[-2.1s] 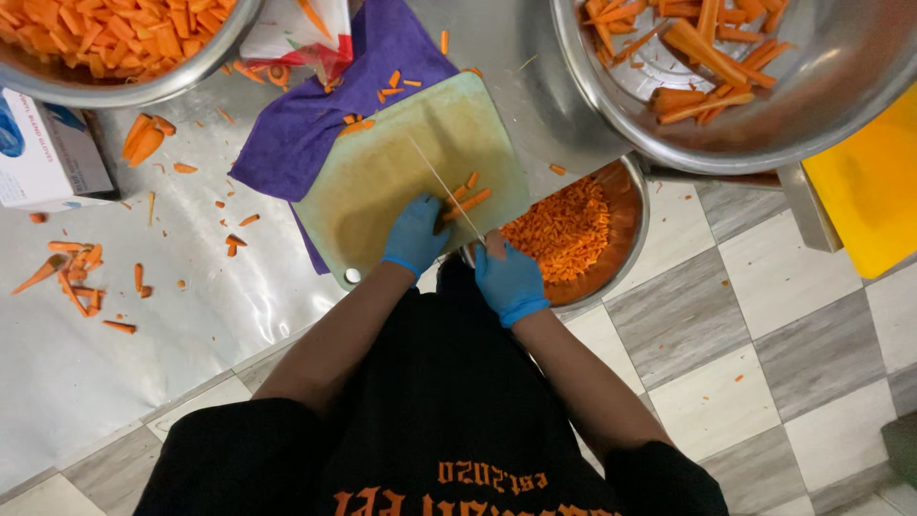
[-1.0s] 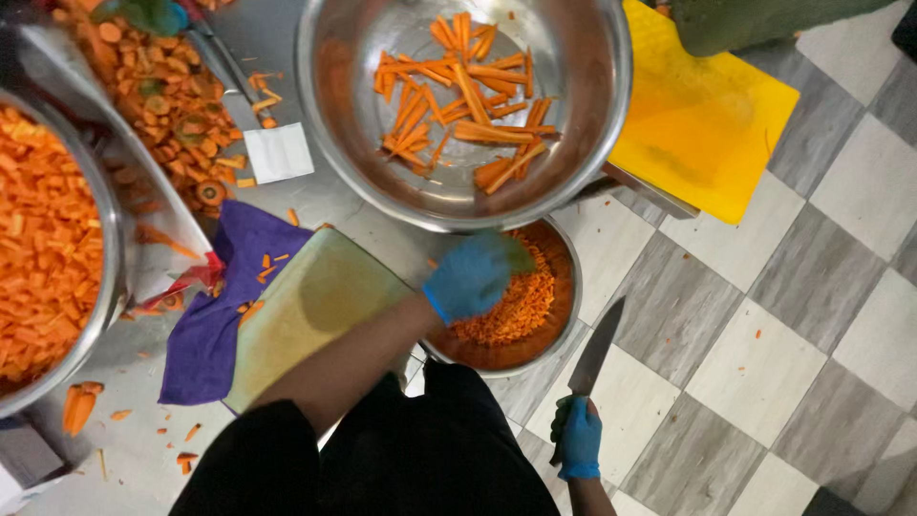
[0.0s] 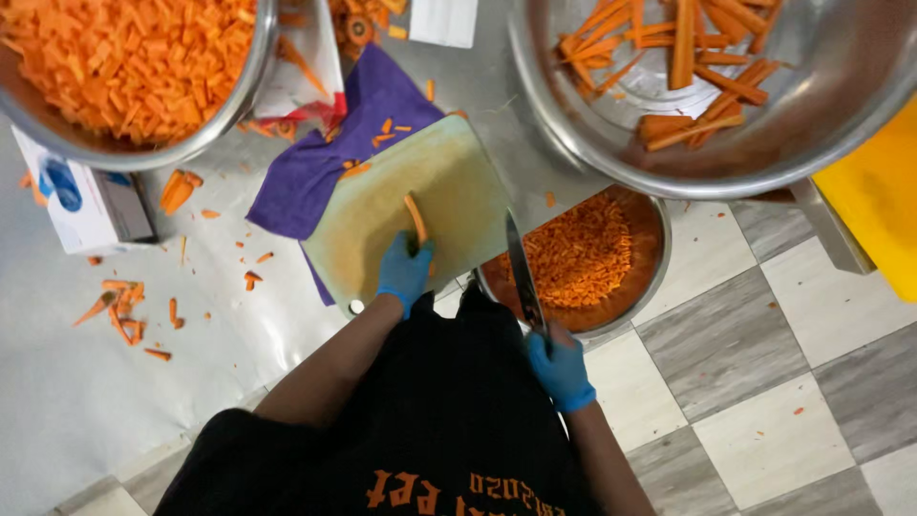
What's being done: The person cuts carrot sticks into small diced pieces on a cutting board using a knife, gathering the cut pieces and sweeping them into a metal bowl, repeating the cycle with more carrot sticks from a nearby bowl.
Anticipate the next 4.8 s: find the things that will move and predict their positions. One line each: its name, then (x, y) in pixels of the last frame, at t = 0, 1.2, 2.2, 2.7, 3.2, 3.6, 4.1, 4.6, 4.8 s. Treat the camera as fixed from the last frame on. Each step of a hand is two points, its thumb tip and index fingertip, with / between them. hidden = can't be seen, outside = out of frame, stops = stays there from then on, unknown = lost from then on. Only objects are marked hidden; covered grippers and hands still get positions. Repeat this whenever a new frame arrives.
chef's knife: (524, 284) (426, 259) (424, 257) (418, 256) (428, 266) (428, 262) (434, 238) (483, 272) (446, 265)
thick carrot stick: (417, 221) (414, 236) (416, 234) (411, 235) (405, 253) (410, 247) (401, 245) (443, 239) (435, 242)
left hand: (426, 240)/(416, 236) (414, 240)/(413, 231) (415, 234)/(412, 229) (412, 237)/(410, 227) (429, 203)/(445, 160) (430, 193)/(452, 151) (386, 250)/(394, 235) (424, 256)/(422, 242) (410, 258)/(409, 241)
right hand: (536, 334)/(536, 335) (437, 303)/(451, 306) (434, 311)/(452, 310) (424, 302)/(441, 305) (431, 299)/(446, 300) (427, 289)/(445, 287) (448, 286)/(451, 293) (470, 323)/(480, 326) (445, 313)/(459, 311)

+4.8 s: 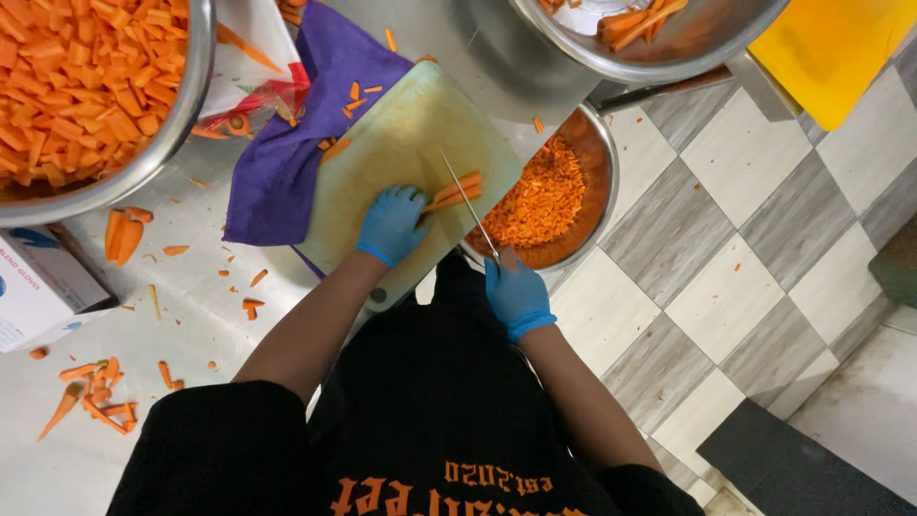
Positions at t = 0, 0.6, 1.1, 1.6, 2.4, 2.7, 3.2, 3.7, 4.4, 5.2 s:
chef's knife: (473, 212) (460, 181) (430, 183) (406, 196) (572, 246) (523, 244) (424, 207) (476, 207) (428, 227) (627, 275)
thick carrot stick: (453, 193) (448, 193) (438, 197) (434, 198) (486, 176) (480, 189) (462, 190) (421, 213) (410, 221) hidden
left hand: (431, 219)/(425, 202) (425, 211)/(418, 197) (413, 227)/(400, 202) (396, 220)/(392, 206) (492, 194)/(492, 141) (491, 185)/(489, 171) (422, 105)/(427, 87) (431, 215)/(418, 211) (424, 213)/(420, 213) (616, 134)/(645, 127)
right hand: (488, 259)/(499, 254) (473, 229)/(487, 232) (448, 234)/(464, 233) (426, 248)/(441, 251) (562, 291)/(553, 300) (550, 292)/(552, 296) (437, 248)/(443, 244) (474, 261)/(477, 269) (433, 275)/(446, 278) (607, 309)/(595, 318)

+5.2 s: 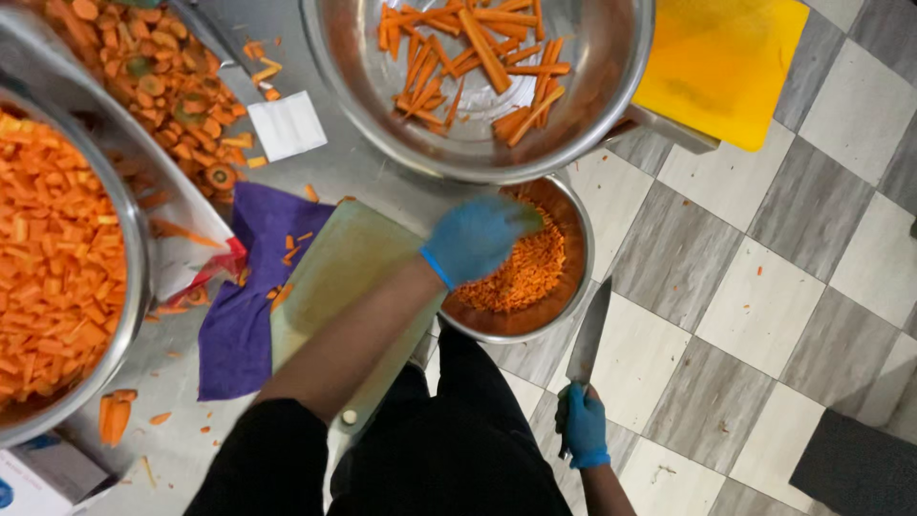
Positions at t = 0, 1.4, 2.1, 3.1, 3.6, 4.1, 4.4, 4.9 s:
chef's knife: (587, 344) (372, 317) (372, 314) (402, 312) (533, 311) (546, 322) (530, 330) (437, 294)
thick carrot stick: hidden (355, 303) (357, 311) (371, 305) (371, 305) (371, 305) (371, 305) (369, 318)
bunch of carrot sticks: hidden hidden hidden hidden (500, 96) (443, 203) (405, 273) (375, 295)
left hand: (504, 240)/(527, 228) (338, 304)/(328, 305) (333, 274)/(334, 235) (379, 214)/(384, 184) (499, 118)/(491, 70) (467, 96)/(441, 87) (393, 279)/(399, 269) (358, 334)/(370, 261)
right hand: (575, 384)/(566, 396) (409, 352)/(418, 338) (401, 338)/(415, 328) (440, 325)/(445, 311) (561, 351)/(567, 344) (559, 367)/(567, 366) (524, 386)/(524, 388) (445, 346)/(457, 343)

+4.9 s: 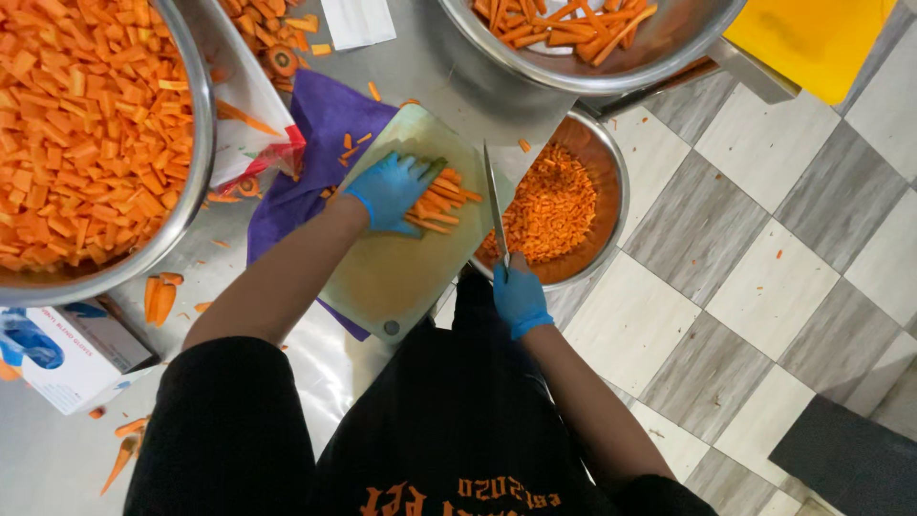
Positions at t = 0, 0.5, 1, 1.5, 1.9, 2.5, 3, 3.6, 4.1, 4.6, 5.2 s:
chef's knife: (496, 209) (467, 203) (466, 212) (462, 202) (452, 195) (469, 195) (456, 202) (427, 197) (427, 228) (415, 221) (404, 218)
thick carrot stick: (430, 222) (451, 229) (448, 241) (450, 241) (448, 242) (451, 240) hidden hidden hidden hidden hidden
bunch of carrot sticks: (441, 196) (438, 202) (440, 212) (435, 214) (441, 220) (438, 216) (441, 224) (440, 216) (435, 222) (425, 226) (421, 229)
left hand: (420, 235)/(441, 159) (443, 220)/(415, 176) (433, 211)/(414, 176) (432, 235)/(407, 181) (428, 234)/(423, 199) (440, 231)/(421, 216) (445, 255)/(418, 196) (446, 253)/(420, 203) (431, 268)/(405, 213) (420, 269)/(383, 219) (406, 280)/(379, 241)
right hand: (498, 263)/(510, 262) (490, 248)/(503, 244) (487, 263)/(499, 258) (472, 252)/(483, 240) (482, 247)/(490, 233) (482, 250)/(493, 242) (475, 257)/(486, 252) (448, 243)/(462, 242) (449, 271)/(461, 268) (439, 270)/(453, 268) (432, 267)/(445, 262)

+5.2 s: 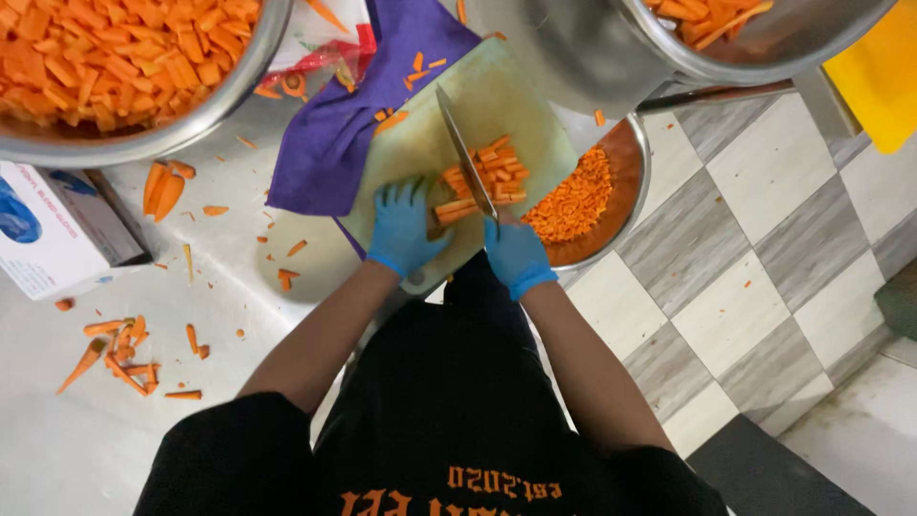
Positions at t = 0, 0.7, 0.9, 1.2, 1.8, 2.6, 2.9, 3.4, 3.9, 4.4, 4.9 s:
chef's knife: (467, 163) (449, 175) (461, 185) (443, 161) (510, 197) (494, 188) (611, 241) (680, 297) (668, 304) (659, 289) (668, 285)
bunch of carrot sticks: (481, 181) (485, 180) (491, 181) (491, 177) (453, 220) (458, 217) (567, 172) hidden hidden hidden hidden
left hand: (451, 231)/(433, 183) (450, 229)/(441, 210) (454, 228)/(439, 215) (445, 231)/(428, 214) (452, 222)/(445, 217) (472, 244)/(433, 183) (563, 221)/(559, 140) outside outside outside outside
right hand: (486, 223)/(497, 222) (476, 230)/(486, 231) (478, 238)/(486, 236) (456, 215)/(464, 213) (519, 252)/(522, 257) (515, 248)/(510, 261) (605, 291)/(594, 300) (668, 329)/(651, 336) (655, 314)/(641, 323) (651, 313)/(637, 324) (658, 315)/(646, 325)

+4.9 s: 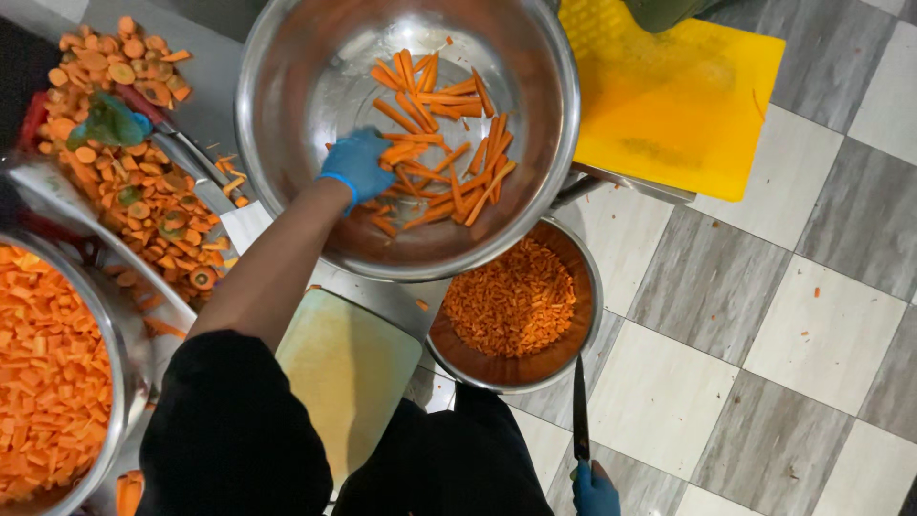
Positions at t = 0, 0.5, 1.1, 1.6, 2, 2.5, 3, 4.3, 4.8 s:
chef's knife: (580, 414) (596, 426) (577, 413) (385, 380) (339, 394) (338, 387) (328, 386) (323, 400) (296, 408)
bunch of carrot sticks: (397, 155) (447, 198) (292, 316) (327, 394) (304, 407) (295, 423) (271, 434) (300, 417) (300, 416)
left hand: (388, 174)/(391, 153) (421, 195)/(438, 188) (296, 339)/(306, 313) (332, 433)/(294, 388) (316, 438)/(268, 401) (296, 453)/(257, 415) (265, 462)/(236, 427) (310, 445)/(268, 400) (305, 447)/(272, 401)
right hand: (579, 454)/(571, 468) (590, 464)/(581, 478) (570, 464)/(563, 475) (399, 433)/(413, 434) (371, 437)/(384, 425) (364, 436)/(379, 427) (352, 436)/(367, 427) (352, 449)/(368, 442) (328, 461)/(344, 453)

